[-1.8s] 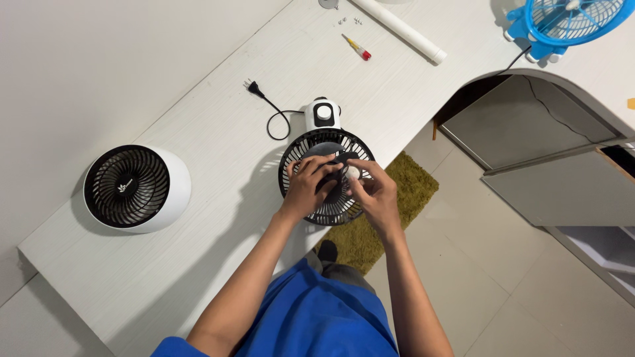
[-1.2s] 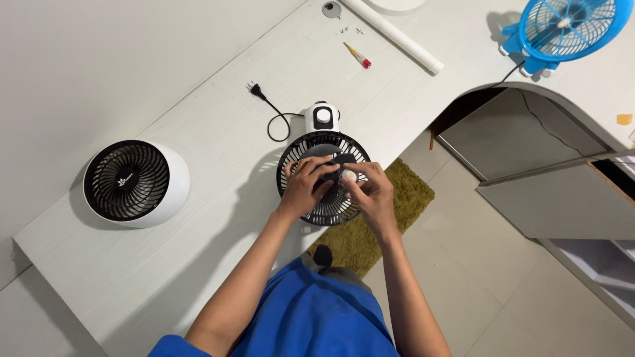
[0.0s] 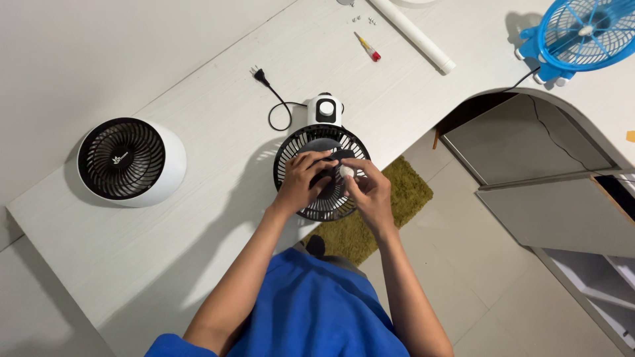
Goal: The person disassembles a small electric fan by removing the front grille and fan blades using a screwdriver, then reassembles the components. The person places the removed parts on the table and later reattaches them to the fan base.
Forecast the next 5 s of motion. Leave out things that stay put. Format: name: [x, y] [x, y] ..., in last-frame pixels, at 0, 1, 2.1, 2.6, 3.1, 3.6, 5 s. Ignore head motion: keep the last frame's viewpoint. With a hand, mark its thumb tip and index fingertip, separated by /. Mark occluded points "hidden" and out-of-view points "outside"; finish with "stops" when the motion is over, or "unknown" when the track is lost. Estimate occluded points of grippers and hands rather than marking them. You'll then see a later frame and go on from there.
flag-pattern screwdriver: [345, 173] [344, 169] [343, 169] [346, 169] [362, 175] [408, 207] [376, 137]
black fan blades with motor: [324, 166] [324, 163] [324, 164] [324, 164] [325, 164] [311, 167] [311, 167]
left hand: [329, 180]/[334, 165] [329, 180]/[334, 165] [329, 181]/[335, 164] [330, 180]/[335, 165] [335, 185]/[340, 166] [364, 194]/[364, 189] [348, 124]/[352, 107]
right hand: [345, 176]/[343, 163] [341, 177]/[342, 161] [340, 176]/[344, 156] [339, 176]/[347, 157] [354, 179]/[364, 161] [436, 221]/[444, 208] [382, 157]/[382, 151]

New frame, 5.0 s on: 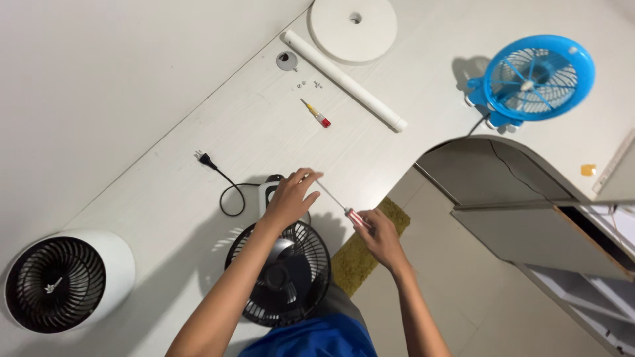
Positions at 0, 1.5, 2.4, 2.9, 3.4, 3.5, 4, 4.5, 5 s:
flag-pattern screwdriver: [346, 210] [349, 160] [341, 174] stops
white fan body with black rear grille: [278, 266] [278, 266] [277, 263] [262, 268] [258, 267] [259, 265] [260, 261] stops
black fan blades with motor: [277, 275] [277, 275] [283, 269] [261, 268] [249, 267] [251, 265] [251, 262] [255, 259] [256, 259]
left hand: [318, 194]/[321, 176] [339, 189]/[333, 161] [295, 268]/[289, 243] [260, 274]/[259, 247] [272, 280]/[248, 247] [278, 289]/[252, 245] [271, 284]/[260, 240] [275, 284]/[268, 240] [276, 283]/[268, 240]
right hand: [356, 226]/[356, 217] [353, 181]/[359, 167] [317, 260]/[310, 250] [293, 271]/[288, 261] [280, 263]/[265, 243] [283, 261]/[266, 242] [277, 259]/[268, 241] [283, 260]/[274, 238] [284, 260]/[277, 242]

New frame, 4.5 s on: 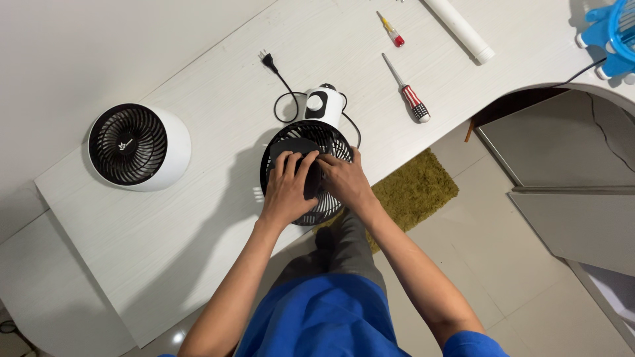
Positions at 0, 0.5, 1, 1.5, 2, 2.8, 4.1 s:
white fan body with black rear grille: [308, 169] [307, 168] [309, 171] [313, 175] [323, 175] [327, 173] [333, 161]
black fan blades with motor: [301, 168] [301, 167] [305, 169] [314, 176] [328, 176] [327, 169] [330, 161]
left hand: [314, 200]/[315, 152] [314, 200]/[315, 152] [323, 204]/[319, 150] [326, 191]/[316, 152] [328, 190]/[321, 158] [330, 182]/[318, 155] [320, 172]/[332, 141]
right hand: [324, 182]/[318, 158] [325, 182]/[321, 162] [327, 183]/[326, 157] [349, 199]/[373, 176] [370, 165]/[372, 144] [361, 193]/[377, 181] [382, 162]/[385, 135]

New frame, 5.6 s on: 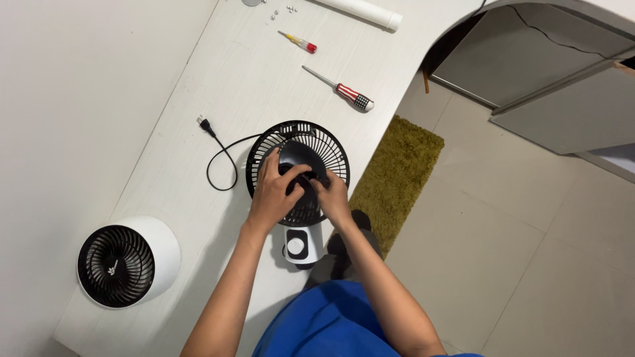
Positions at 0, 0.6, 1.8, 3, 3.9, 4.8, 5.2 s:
black fan blades with motor: [301, 174] [296, 174] [296, 175] [313, 171] [315, 168] [334, 173] [334, 173]
left hand: [300, 187]/[307, 168] [318, 191]/[308, 163] [322, 193]/[310, 165] [294, 182]/[295, 175] [293, 194]/[290, 168] [298, 196]/[293, 183] [303, 190]/[303, 183]
right hand: [312, 180]/[310, 175] [310, 178]/[311, 169] [318, 186]/[321, 171] [315, 200]/[313, 161] [322, 188]/[312, 155] [345, 178]/[356, 157] [346, 180]/[356, 160]

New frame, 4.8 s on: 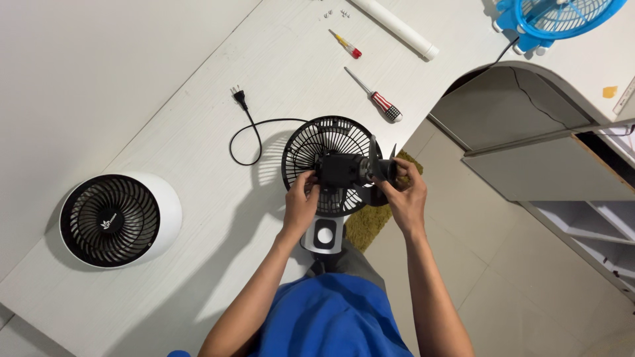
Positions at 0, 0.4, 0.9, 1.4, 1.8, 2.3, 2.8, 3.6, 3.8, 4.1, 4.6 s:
left hand: [317, 186]/[314, 172] [322, 181]/[322, 175] [317, 161]/[322, 153] [323, 168]/[324, 167] [321, 171]/[319, 170] [326, 161]/[318, 162] [316, 147]/[316, 146] [288, 189]/[287, 186] [289, 190]/[287, 188] [290, 193]/[289, 190] [298, 192]/[293, 187]

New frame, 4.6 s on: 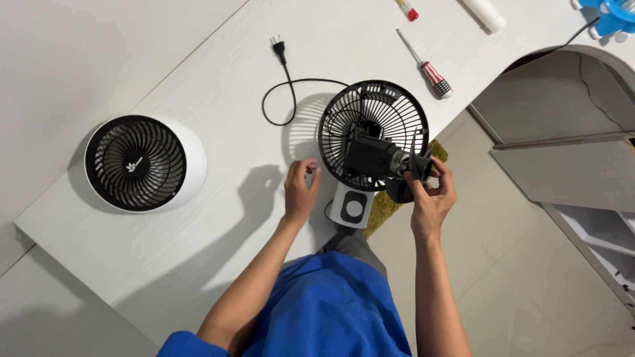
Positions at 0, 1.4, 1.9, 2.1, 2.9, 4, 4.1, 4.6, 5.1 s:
left hand: [318, 170]/[314, 164] [345, 170]/[344, 168] [328, 170]/[330, 165] [315, 170]/[314, 168] [302, 177]/[304, 171] [356, 157]/[353, 154] [352, 166]/[348, 162] [350, 167]/[348, 155] [348, 168]/[349, 164]

